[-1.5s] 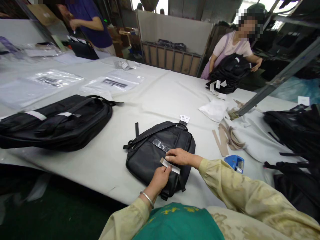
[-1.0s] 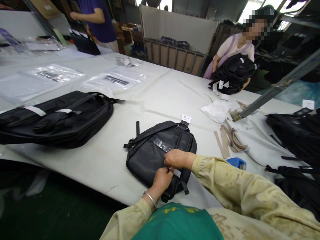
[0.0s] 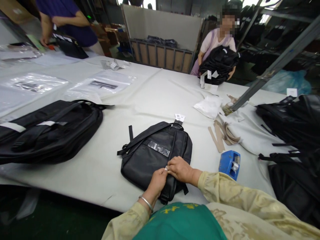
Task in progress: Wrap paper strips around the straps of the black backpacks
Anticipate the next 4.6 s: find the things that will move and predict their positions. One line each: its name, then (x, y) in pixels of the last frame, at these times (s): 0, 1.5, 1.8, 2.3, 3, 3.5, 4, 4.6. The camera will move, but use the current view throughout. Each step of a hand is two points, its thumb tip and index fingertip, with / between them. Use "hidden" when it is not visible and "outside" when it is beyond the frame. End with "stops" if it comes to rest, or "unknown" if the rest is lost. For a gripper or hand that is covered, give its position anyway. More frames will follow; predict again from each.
white and brown paper strip: (167, 169) (181, 173) stops
left hand: (168, 170)/(170, 174) (176, 173)/(175, 171) (177, 172)/(171, 163) (177, 173)/(175, 169) (179, 173)/(177, 172) (174, 171)/(174, 171) (175, 172)/(176, 171) (178, 172)/(177, 173)
right hand: (168, 173)/(167, 170) (178, 172)/(183, 177) (179, 171)/(184, 177) (180, 172)/(185, 176) (178, 171)/(185, 176) (231, 168)/(228, 165) (237, 183)/(235, 184) (206, 184)/(204, 187)

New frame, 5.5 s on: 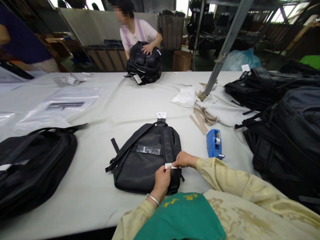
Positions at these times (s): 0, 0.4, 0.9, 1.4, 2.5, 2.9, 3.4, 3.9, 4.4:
black backpack: (147, 157) (148, 157) (150, 157) (152, 159) (158, 157) stops
white and brown paper strip: (170, 165) (171, 165) (171, 164) (171, 164) (190, 152) stops
left hand: (171, 166)/(172, 167) (171, 165)/(172, 166) (172, 165)/(173, 165) (174, 166)/(174, 166) (128, 153)/(131, 155) (142, 143)/(139, 147) (141, 139)/(139, 142) (140, 141)/(140, 143) (142, 144)/(139, 146)
right hand: (175, 166)/(179, 168) (179, 167)/(179, 168) (176, 164)/(179, 167) (172, 163)/(176, 169) (147, 172)/(144, 171) (141, 172)/(142, 163) (138, 198)/(138, 191) (136, 164)/(138, 170) (137, 158)/(137, 158)

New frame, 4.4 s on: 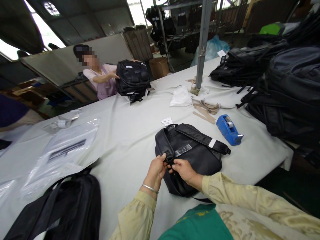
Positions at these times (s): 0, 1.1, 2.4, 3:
left hand: (167, 153)/(165, 156) (157, 139)/(157, 140) (156, 152)/(156, 156) (145, 151)/(146, 157)
right hand: (171, 167)/(169, 167) (162, 161)/(163, 162) (172, 159)/(173, 159) (168, 165)/(171, 165)

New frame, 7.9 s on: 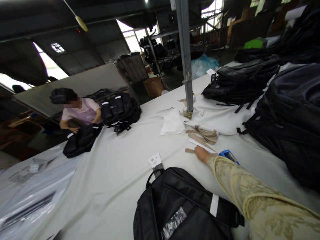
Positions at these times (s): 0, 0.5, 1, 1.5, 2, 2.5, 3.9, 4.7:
white and brown paper strip: (193, 151) (192, 151) (175, 178) (182, 238) outside outside outside outside
right hand: (197, 152)/(195, 152) (197, 152)/(195, 153) (180, 179)/(179, 181) outside outside outside outside outside

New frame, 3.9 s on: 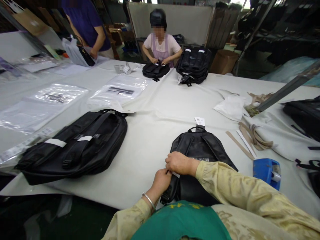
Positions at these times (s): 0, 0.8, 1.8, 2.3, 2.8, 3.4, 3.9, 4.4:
black backpack: (201, 165) (204, 172) hidden hidden (205, 172) (201, 170) stops
right hand: (169, 170)/(172, 170) (174, 173)/(174, 171) (277, 187)/(276, 189) (281, 201)/(280, 202) (258, 204)/(259, 207) (180, 176)/(184, 179) (180, 179)/(182, 179) (180, 174)/(180, 175)

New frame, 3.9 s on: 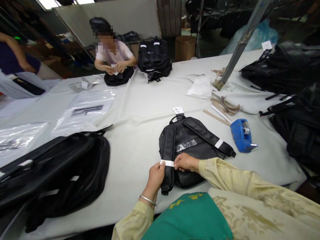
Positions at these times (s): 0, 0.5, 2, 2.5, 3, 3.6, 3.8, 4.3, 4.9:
black backpack: (189, 152) (191, 150) (193, 151) (180, 161) (185, 161) (184, 161) (183, 162) (183, 160) (182, 156)
white and brown paper strip: (219, 143) (219, 143) (219, 143) (210, 163) (212, 162) (212, 165) (210, 166) (210, 164) (211, 161)
white and brown paper strip: (167, 163) (166, 161) (169, 163) (156, 162) (157, 160) (158, 158) (158, 159) (163, 160) (169, 162)
left hand: (165, 162)/(166, 168) (166, 160)/(167, 164) (189, 188)/(192, 179) (180, 178)/(179, 178) (180, 178)/(177, 175) (178, 179)/(174, 176) (178, 179)/(174, 176) (179, 181)/(174, 175) (174, 178)/(176, 174)
right hand: (173, 167)/(175, 166) (171, 163)/(172, 164) (206, 160)/(200, 150) (203, 155)/(203, 154) (188, 129)/(190, 125) (185, 131)/(183, 123) (163, 158)/(154, 149) (165, 171)/(161, 162) (213, 162)/(215, 163)

